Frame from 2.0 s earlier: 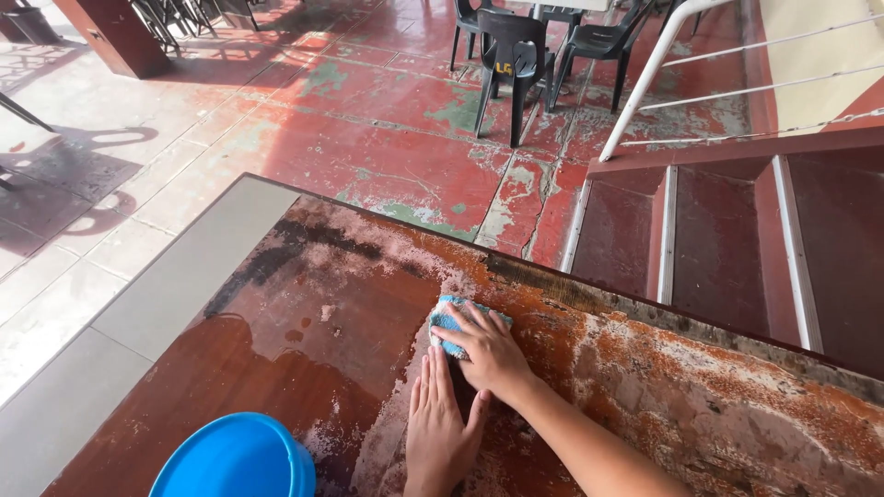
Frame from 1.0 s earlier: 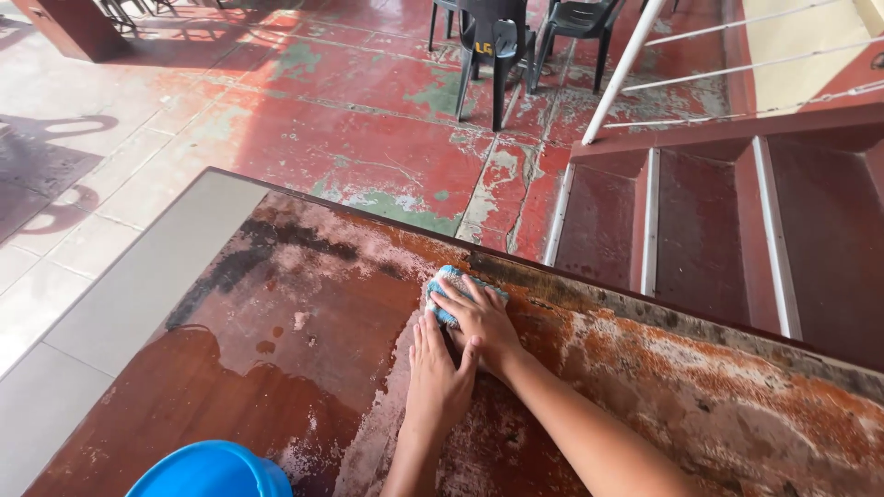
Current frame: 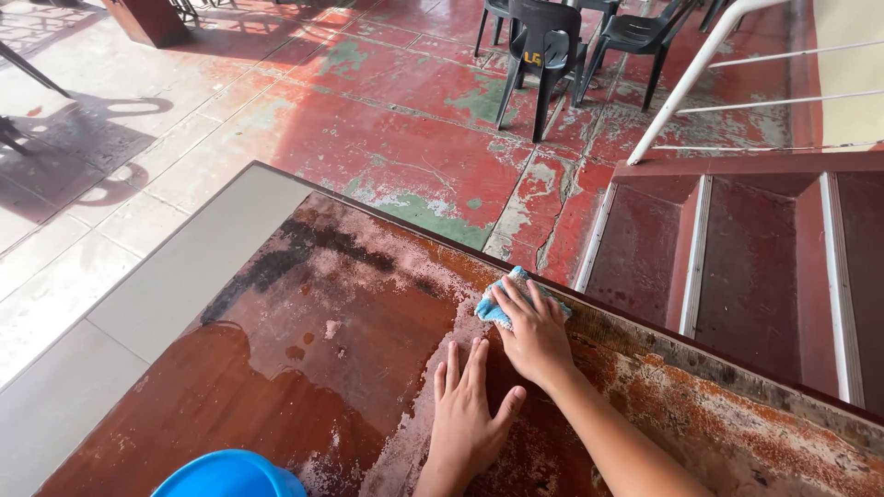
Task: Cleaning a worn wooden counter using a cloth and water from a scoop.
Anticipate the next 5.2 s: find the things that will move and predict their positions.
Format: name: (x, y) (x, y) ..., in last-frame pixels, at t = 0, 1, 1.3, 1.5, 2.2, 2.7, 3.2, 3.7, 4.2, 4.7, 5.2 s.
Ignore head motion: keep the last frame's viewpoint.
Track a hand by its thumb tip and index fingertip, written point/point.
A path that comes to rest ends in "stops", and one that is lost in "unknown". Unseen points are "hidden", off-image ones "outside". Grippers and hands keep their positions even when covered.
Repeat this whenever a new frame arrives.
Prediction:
blue and white cleaning cloth: (514, 301) (487, 455) outside outside outside outside outside outside outside outside outside
left hand: (521, 388)/(478, 341) outside/(415, 459) outside/(395, 491) outside outside outside/(431, 483) outside/(439, 486) outside/(439, 482) outside/(439, 472) outside/(446, 469) outside/(448, 469)
right hand: (501, 325)/(497, 286) outside/(454, 443) outside outside outside outside outside outside outside outside outside

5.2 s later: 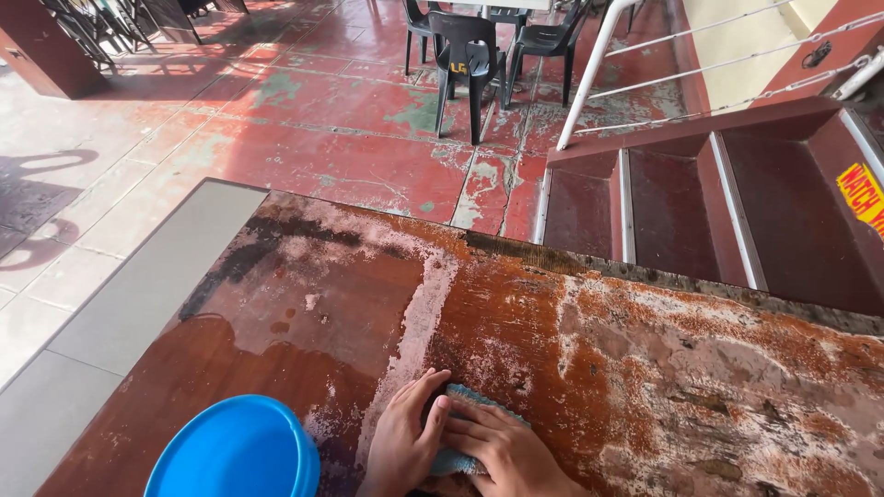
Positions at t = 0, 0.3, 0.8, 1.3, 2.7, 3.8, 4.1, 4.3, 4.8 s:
blue and white cleaning cloth: (470, 428) (488, 410) (510, 384) (508, 375) (501, 366) (497, 306) (493, 315) (496, 288) (501, 270)
left hand: (444, 398)/(444, 372) (441, 397)/(439, 369) (445, 397)/(442, 365) (461, 348)/(455, 322) (466, 329)/(465, 303) (484, 323)/(468, 284) (488, 299)/(469, 264) (492, 293)/(472, 259) (501, 293)/(476, 255)
right hand: (466, 473)/(439, 430) (500, 451)/(471, 413) (516, 412)/(491, 393) (528, 398)/(497, 387) (518, 379)/(494, 384) (514, 313)/(495, 315) (506, 325)/(501, 325) (506, 298)/(501, 306) (517, 281)/(498, 279)

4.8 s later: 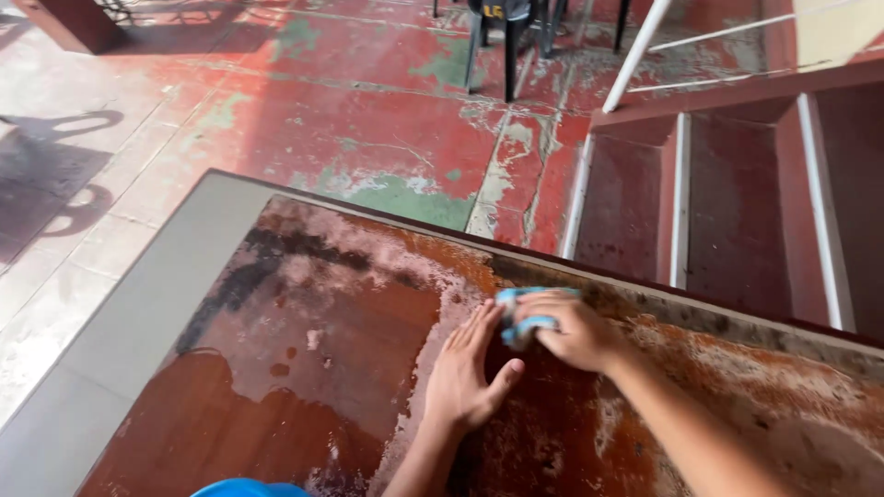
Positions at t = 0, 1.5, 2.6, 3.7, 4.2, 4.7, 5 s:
blue and white cleaning cloth: (526, 313) (550, 398) outside outside outside outside outside
left hand: (523, 364)/(496, 304) (515, 357)/(500, 318) outside outside outside outside outside
right hand: (544, 328)/(522, 324) (549, 427)/(544, 400) outside outside outside outside outside

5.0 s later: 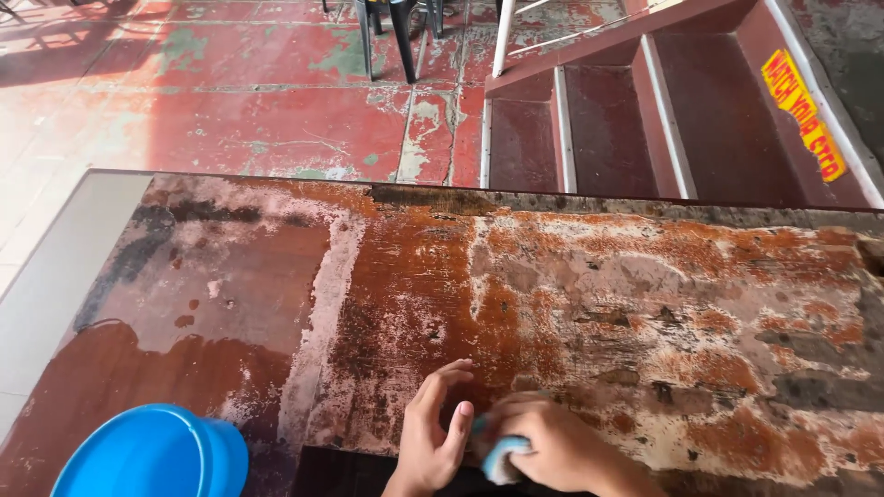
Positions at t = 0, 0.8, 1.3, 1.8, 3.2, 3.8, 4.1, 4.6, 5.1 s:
blue and white cleaning cloth: (503, 442) (494, 353) (506, 367) (521, 331) (492, 256) (498, 214) (477, 243) (527, 385) (532, 391)
left hand: (472, 401)/(468, 375) (479, 396)/(474, 370) (467, 388)/(470, 364) (464, 330)/(456, 312) (505, 250)/(479, 221) (492, 245)/(466, 216) (476, 244)/(462, 219) (480, 254)/(473, 233) (503, 393)/(486, 362)
right hand: (505, 447)/(488, 441) (507, 360)/(482, 344) (513, 363)/(496, 371) (513, 341)/(509, 345) (486, 248)/(485, 254) (494, 219)/(484, 227) (474, 248)/(472, 254) (526, 406)/(516, 383) (524, 414)/(518, 381)

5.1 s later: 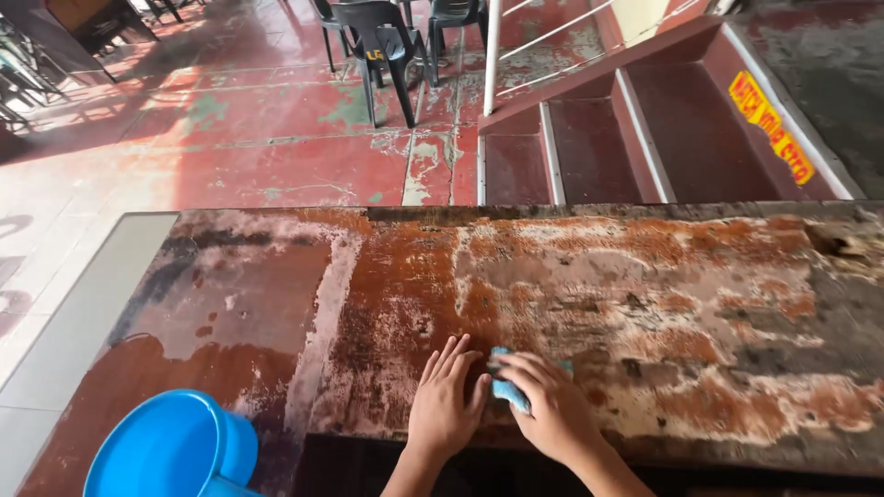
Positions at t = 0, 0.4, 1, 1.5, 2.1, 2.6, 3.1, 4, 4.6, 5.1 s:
blue and white cleaning cloth: (518, 378) (519, 399) (536, 420) (549, 415) (548, 415) (547, 411) (546, 417) (564, 419) (569, 404) (579, 425)
left hand: (488, 377)/(474, 352) (474, 440)/(456, 394) (496, 435)/(445, 395) (538, 452)/(469, 399) (502, 428)/(471, 405) (501, 434)/(475, 400) (506, 439)/(477, 413) (553, 457)/(504, 424) (597, 463)/(502, 434) (568, 463)/(496, 437)
right hand: (511, 400)/(504, 369) (511, 420)/(506, 387) (539, 443)/(534, 404) (551, 424)/(557, 410) (549, 439)/(537, 405) (546, 436)/(539, 401) (550, 446)/(541, 408) (576, 449)/(552, 409) (574, 414)/(553, 396) (582, 452)/(564, 431)

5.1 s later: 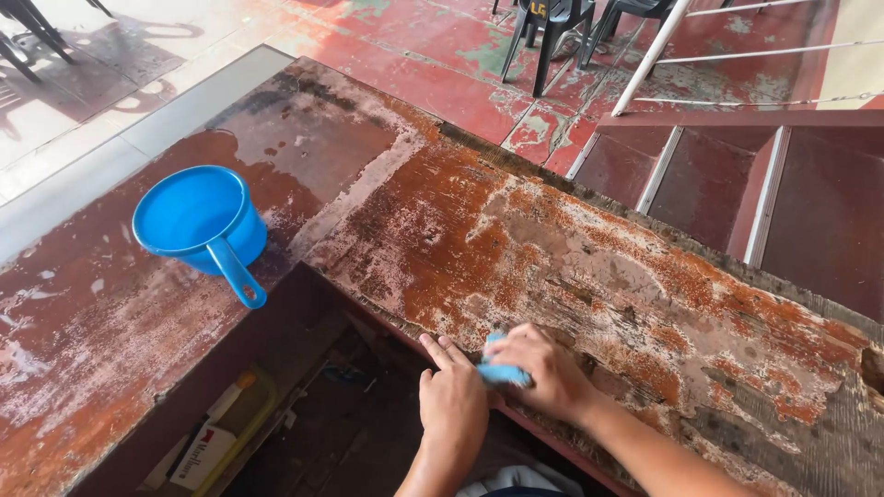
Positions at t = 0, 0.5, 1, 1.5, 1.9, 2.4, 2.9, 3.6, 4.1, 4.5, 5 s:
blue and white cleaning cloth: (504, 364) (510, 388) (534, 381) (554, 367) (566, 336) (554, 302) (553, 315) (570, 271) (586, 244) (575, 232) (577, 231)
left hand: (481, 396)/(436, 341) (490, 403)/(435, 338) (490, 400)/(434, 339) (500, 409)/(440, 343) (506, 371)/(447, 321) (525, 364)/(492, 302) (565, 344)/(520, 283) (571, 262)/(564, 244) (612, 289)/(570, 220) (605, 294)/(568, 211) (603, 295)/(570, 212)
right hand: (494, 385)/(488, 361) (502, 403)/(500, 390) (521, 399)/(520, 383) (541, 380)/(539, 371) (550, 355)/(550, 340) (552, 307)/(543, 294) (543, 316)/(541, 309) (557, 275)/(553, 272) (577, 249)/(575, 246) (566, 234)/(569, 224) (567, 232)/(570, 226)

